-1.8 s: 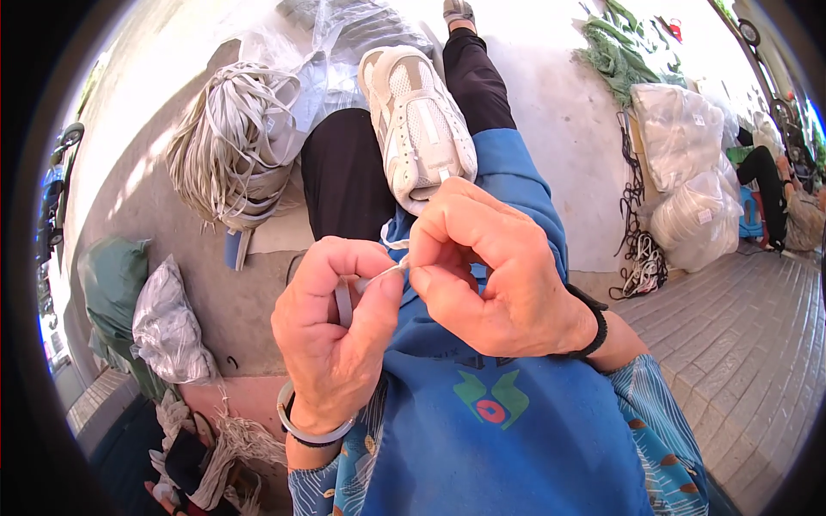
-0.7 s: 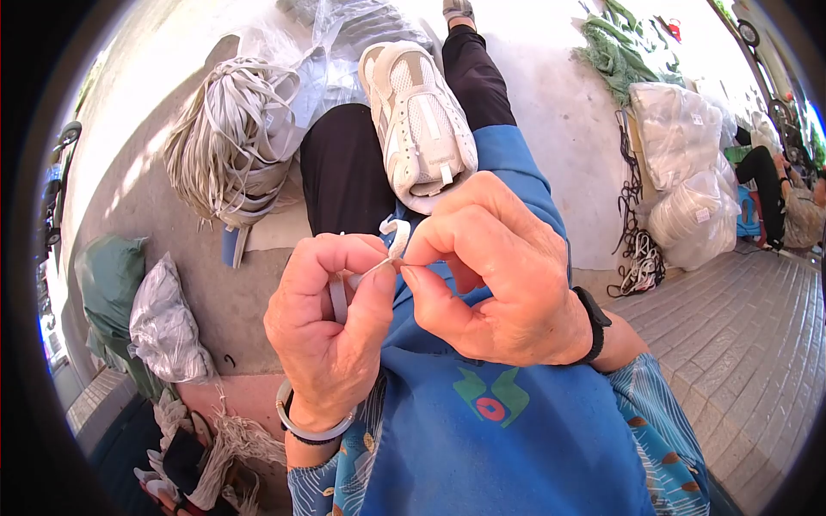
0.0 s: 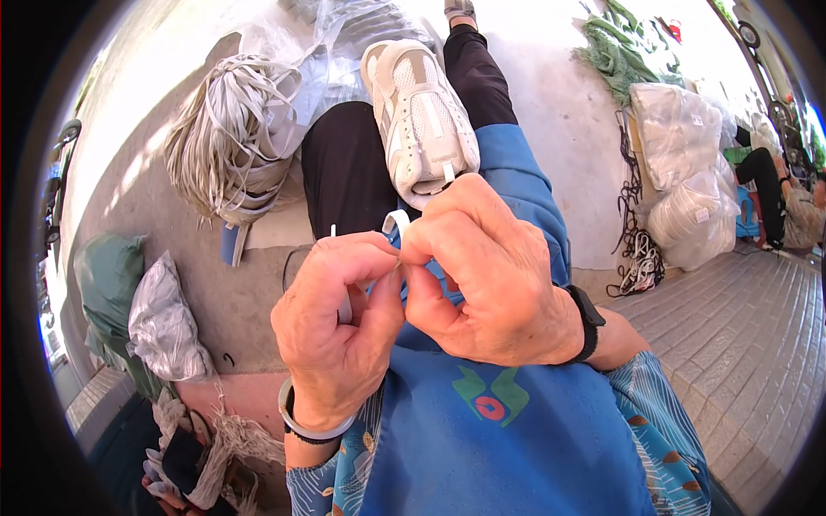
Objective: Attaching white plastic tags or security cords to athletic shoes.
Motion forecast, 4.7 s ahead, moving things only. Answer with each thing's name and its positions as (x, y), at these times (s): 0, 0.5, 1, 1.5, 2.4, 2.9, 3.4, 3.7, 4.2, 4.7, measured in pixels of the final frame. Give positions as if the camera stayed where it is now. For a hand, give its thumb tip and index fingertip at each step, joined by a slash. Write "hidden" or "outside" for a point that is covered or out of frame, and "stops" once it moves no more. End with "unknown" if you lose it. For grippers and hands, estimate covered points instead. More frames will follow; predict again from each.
flat white shoelace: (399, 257) (385, 261) (385, 266) (385, 271) (389, 274) (381, 279) (393, 297) (388, 303) (371, 286) (350, 267)
left hand: (388, 265)/(386, 263) (375, 273)/(363, 262) (380, 271)/(369, 271) (382, 280)/(371, 273) (369, 280)/(370, 272) (364, 295)/(363, 282) (379, 304)/(367, 298) (360, 303)/(367, 310) (369, 290)/(350, 275) (342, 272)/(332, 263)
right hand: (431, 257)/(421, 254) (441, 235)/(443, 236) (416, 263)/(412, 260) (415, 265)/(407, 264) (413, 278)/(417, 270) (411, 278)/(400, 267) (417, 301)/(408, 295) (415, 321)/(400, 291) (392, 282)/(393, 272) (365, 273)/(357, 257)

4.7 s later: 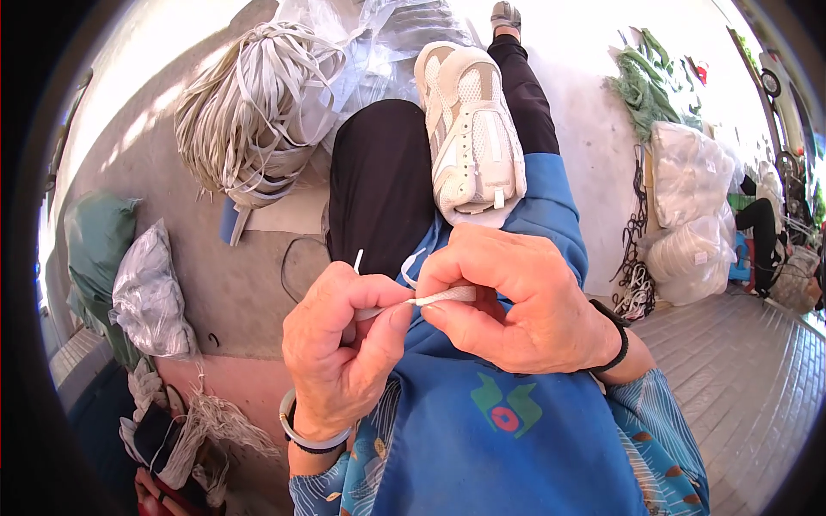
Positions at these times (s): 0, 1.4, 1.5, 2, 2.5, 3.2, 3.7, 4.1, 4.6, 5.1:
flat white shoelace: (419, 301) (397, 284) (396, 286) (405, 287) (395, 280) (386, 269) (386, 306) (384, 312) (374, 328) (369, 315)
left hand: (403, 301)/(396, 292) (391, 297)/(378, 291) (392, 297)/(378, 295) (399, 299)/(388, 292) (387, 289)/(378, 292) (372, 283)/(365, 284) (365, 306)/(381, 309) (375, 324)/(369, 312) (363, 334)/(365, 325) (356, 329)/(357, 326)
right hand: (439, 311)/(435, 295) (421, 286)/(414, 280) (422, 285)/(412, 280) (438, 277)/(424, 278) (419, 284)/(420, 276) (436, 279)/(425, 267) (414, 289)/(394, 284) (416, 300)/(391, 296) (413, 316)/(384, 313) (405, 316)/(387, 315)

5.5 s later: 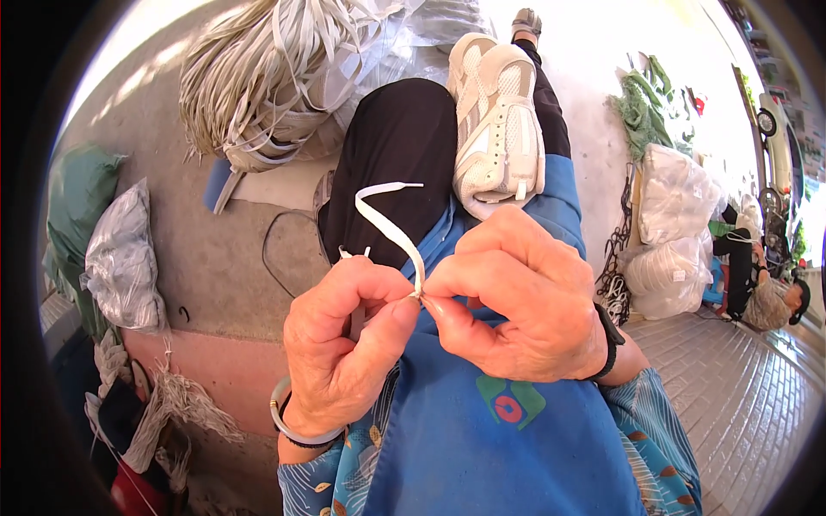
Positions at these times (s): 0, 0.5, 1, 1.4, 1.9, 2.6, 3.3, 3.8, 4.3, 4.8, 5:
flat white shoelace: (417, 289) (420, 283) (419, 287) (409, 290) (409, 282) (400, 278) (407, 275) (409, 271) (412, 272) (400, 261) (395, 261)
left hand: (407, 304)/(403, 303) (411, 296)/(408, 296) (407, 296)/(407, 301) (382, 288)/(400, 301) (394, 291)/(381, 273) (389, 291)/(383, 282) (397, 293)/(392, 284) (403, 278)/(390, 281) (402, 274)/(395, 277) (381, 269)/(378, 266) (379, 272)/(376, 269)
right hand: (448, 290)/(444, 284) (457, 282)/(445, 279) (448, 283)/(445, 282) (442, 289)/(417, 253) (430, 283)/(428, 276) (432, 283)/(423, 273) (436, 280)/(425, 274) (441, 264)/(431, 261) (432, 270)/(431, 277) (440, 259)/(430, 254) (429, 268)/(414, 261)

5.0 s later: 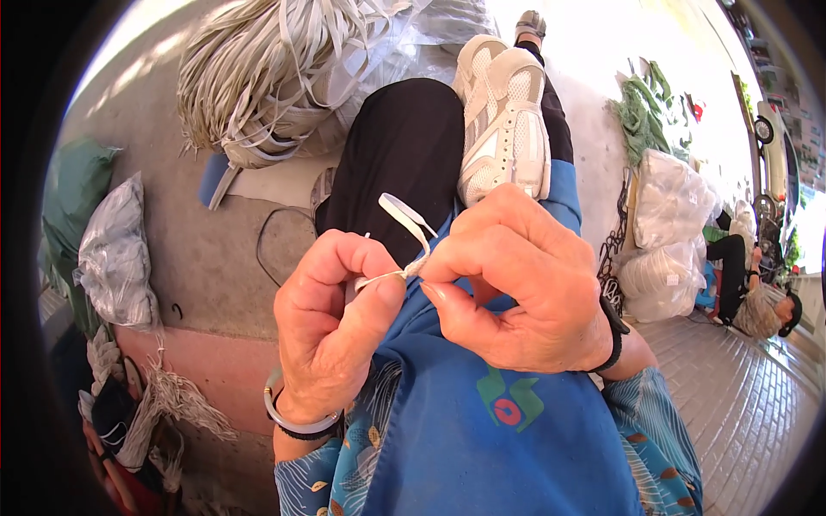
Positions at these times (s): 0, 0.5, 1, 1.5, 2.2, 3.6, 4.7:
flat white shoelace: (410, 270) (410, 280) (411, 279) (403, 276) (403, 284) (390, 269) (332, 245)
left hand: (394, 282)/(389, 278) (404, 297)/(392, 291) (403, 293)/(397, 288) (399, 293)/(389, 288) (398, 298)/(390, 294) (385, 289)/(376, 279) (333, 264)/(318, 254)
right hand: (443, 277)/(432, 271) (442, 282)/(436, 278) (443, 284)/(434, 279) (439, 278)/(436, 274) (437, 284)/(429, 280) (417, 275)/(403, 263) (363, 247)/(341, 235)

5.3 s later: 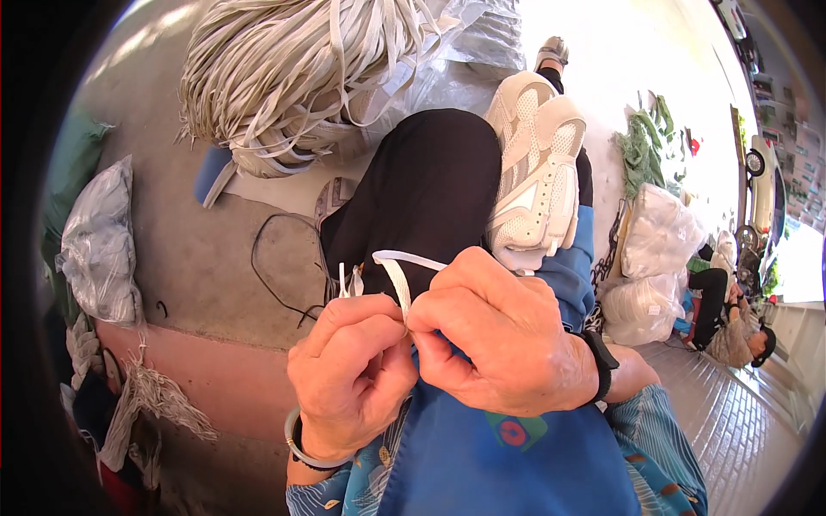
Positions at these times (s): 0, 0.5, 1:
flat white shoelace: (405, 310) (408, 306) (425, 304)
left hand: (401, 331)/(398, 327) (402, 324)/(403, 326) (419, 316)/(423, 314)
right hand: (430, 332)/(438, 319) (441, 312)/(434, 309) (450, 308)/(455, 308)

